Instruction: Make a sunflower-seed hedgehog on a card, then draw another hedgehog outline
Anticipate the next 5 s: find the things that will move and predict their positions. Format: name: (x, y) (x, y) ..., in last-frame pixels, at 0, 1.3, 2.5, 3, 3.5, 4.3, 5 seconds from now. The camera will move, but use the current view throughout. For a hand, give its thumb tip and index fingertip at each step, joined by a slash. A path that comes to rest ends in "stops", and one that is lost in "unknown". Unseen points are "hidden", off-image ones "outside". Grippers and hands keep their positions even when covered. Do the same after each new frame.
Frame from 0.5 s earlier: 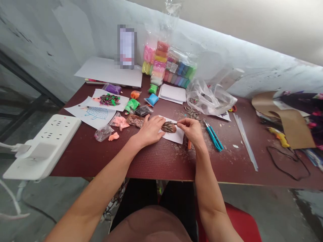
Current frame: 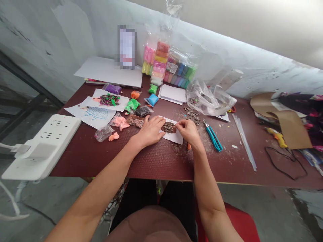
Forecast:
striped sunflower seed: hidden (192, 116) (179, 124) (175, 127) (173, 128) hidden hidden
striped sunflower seed: hidden hidden hidden hidden hidden (189, 118) (179, 131)
right hand: (177, 125)/(175, 129) (192, 117)/(192, 118) (181, 125)/(180, 124) (176, 127)/(176, 129) (174, 127)/(174, 131) (190, 120)/(188, 119) (181, 130)/(181, 131)

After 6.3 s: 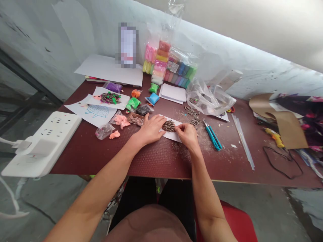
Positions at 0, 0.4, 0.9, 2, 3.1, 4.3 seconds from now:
striped sunflower seed: hidden hidden hidden hidden (187, 118) (177, 124)
right hand: (175, 126)/(174, 131) (176, 127)/(174, 130) (184, 124)/(176, 120) (182, 127)/(174, 124) (189, 121)/(184, 119) (178, 125)/(176, 124)

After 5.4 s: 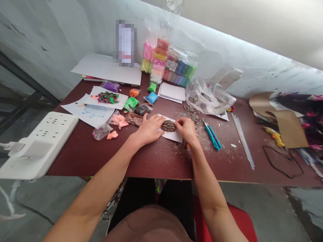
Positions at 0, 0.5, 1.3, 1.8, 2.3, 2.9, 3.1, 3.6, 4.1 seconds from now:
striped sunflower seed: hidden hidden (186, 120) (181, 124) (177, 125) (175, 125) (175, 125) hidden hidden
right hand: (176, 123)/(174, 125) (191, 119)/(189, 117) (187, 122)/(183, 120) (182, 125)/(182, 125) (178, 125)/(177, 126) (176, 124)/(175, 126) (176, 125)/(175, 126) (195, 120)/(193, 118) (193, 118)/(191, 118)

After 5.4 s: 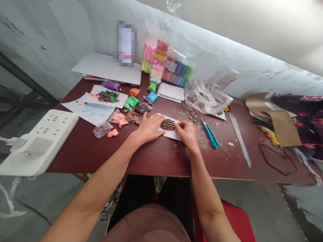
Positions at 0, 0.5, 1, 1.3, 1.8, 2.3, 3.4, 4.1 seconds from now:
striped sunflower seed: hidden hidden hidden (181, 123) (176, 128) (174, 127) hidden hidden
right hand: (176, 125)/(175, 128) (177, 123)/(175, 125) (191, 121)/(187, 122) (183, 124)/(179, 123) (177, 127)/(176, 130) (177, 127)/(175, 129) (195, 123)/(193, 121) (192, 119)/(190, 120)

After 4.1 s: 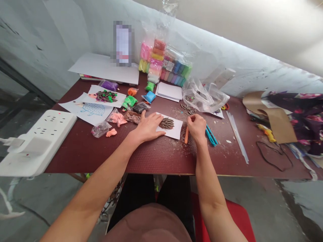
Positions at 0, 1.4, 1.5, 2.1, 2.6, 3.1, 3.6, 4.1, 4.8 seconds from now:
orange pen: (187, 134) (187, 134) (187, 134) (187, 134) (187, 134) (191, 134) (165, 132) (152, 130) (150, 153)
striped sunflower seed: (188, 117) (173, 126) (173, 126) (172, 126) hidden hidden hidden hidden hidden
left hand: (164, 131)/(165, 119) (164, 132)/(165, 118) (164, 132)/(165, 118) (164, 133)/(165, 118) (163, 132)/(165, 119) (163, 133)/(164, 118) (160, 130)/(163, 117) (159, 130)/(161, 117) (157, 128)/(162, 117)
right hand: (189, 118)/(188, 119) (175, 126)/(173, 129) (175, 126)/(173, 130) (174, 126)/(173, 129) (192, 126)/(191, 129) (190, 124)/(191, 129) (174, 134)/(175, 128) (156, 144)/(152, 129) (155, 136)/(150, 137)

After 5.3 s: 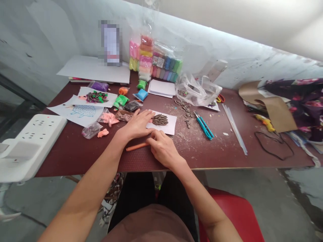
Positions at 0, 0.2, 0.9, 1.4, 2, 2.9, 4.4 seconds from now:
orange pen: (138, 146) (138, 150) (174, 140) (183, 135) (180, 135) (191, 123) (166, 130)
left hand: (153, 128)/(156, 114) (153, 128)/(155, 114) (155, 128)/(156, 114) (155, 128)/(156, 114) (156, 127)/(155, 115) (157, 126)/(156, 114) (149, 122)/(154, 113)
right hand: (153, 142)/(148, 145) (150, 141)/(146, 143) (167, 132)/(164, 128) (174, 126)/(177, 129) (177, 130)/(176, 128) (180, 118)/(178, 122) (160, 126)/(159, 128)

